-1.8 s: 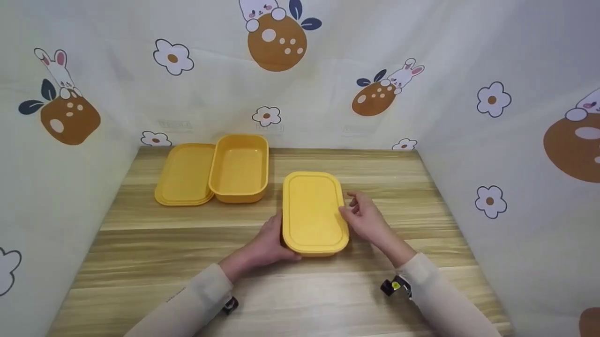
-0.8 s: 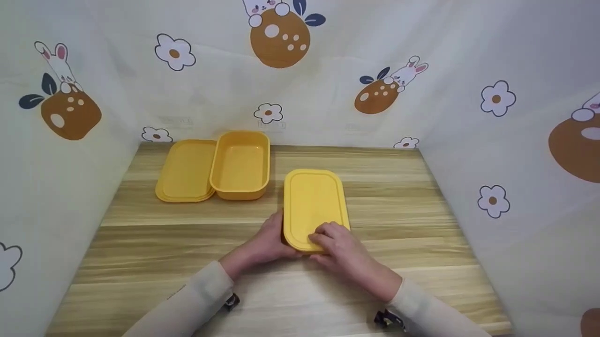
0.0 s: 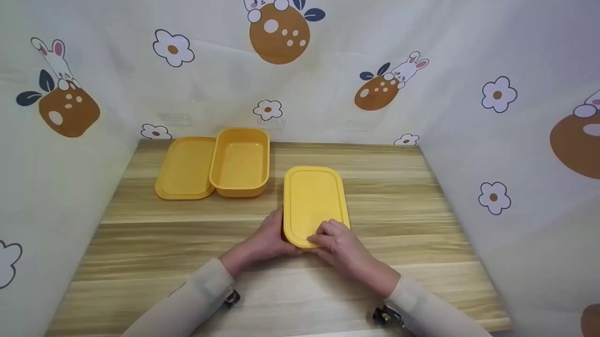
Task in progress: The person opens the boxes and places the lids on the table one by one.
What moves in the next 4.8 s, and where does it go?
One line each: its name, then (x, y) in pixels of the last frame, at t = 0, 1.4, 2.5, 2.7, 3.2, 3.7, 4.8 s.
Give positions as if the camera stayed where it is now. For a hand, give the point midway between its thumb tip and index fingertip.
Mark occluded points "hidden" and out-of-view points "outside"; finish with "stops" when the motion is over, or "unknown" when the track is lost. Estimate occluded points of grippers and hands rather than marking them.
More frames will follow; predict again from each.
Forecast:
yellow plastic lid: (316, 207) (316, 206) (318, 196) (320, 195) (323, 189) (328, 183) (352, 157)
right hand: (307, 249) (307, 248) (312, 231) (316, 227) (325, 219) (337, 208) (381, 176)

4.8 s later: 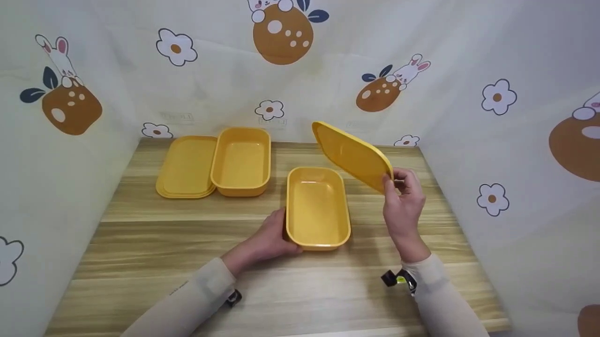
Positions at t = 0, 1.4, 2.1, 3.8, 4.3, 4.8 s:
yellow plastic lid: (353, 157) (395, 154) (404, 160) (398, 167) stops
right hand: (382, 177) (414, 180) (416, 186) (408, 185) stops

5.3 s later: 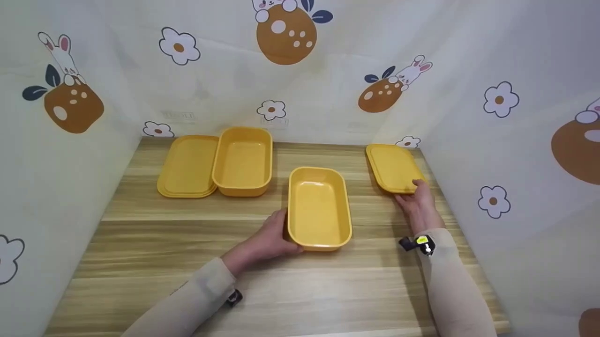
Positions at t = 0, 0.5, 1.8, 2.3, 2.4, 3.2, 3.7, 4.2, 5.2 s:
left hand: (294, 231) (294, 231) (294, 231) (293, 232) (293, 231) (281, 210) (285, 204) stops
right hand: (408, 184) (410, 179) (414, 180) (416, 185) (416, 183) (361, 193) (342, 199) (340, 201) (339, 202)

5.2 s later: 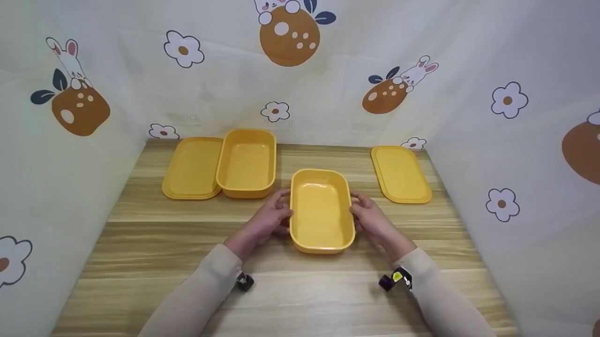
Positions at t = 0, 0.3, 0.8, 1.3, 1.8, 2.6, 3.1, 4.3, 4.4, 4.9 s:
yellow plastic box: (322, 211) (321, 211) (321, 211) (323, 205) (322, 198) (330, 188) (340, 179) (354, 162) (354, 161) (358, 159)
left hand: (290, 204) (289, 203) (290, 204) (289, 199) (289, 192) (296, 186) (308, 178) (323, 161) stops
right hand: (343, 204) (342, 204) (343, 204) (345, 199) (345, 195) (353, 186) (363, 177) (376, 162) (377, 161) (381, 158)

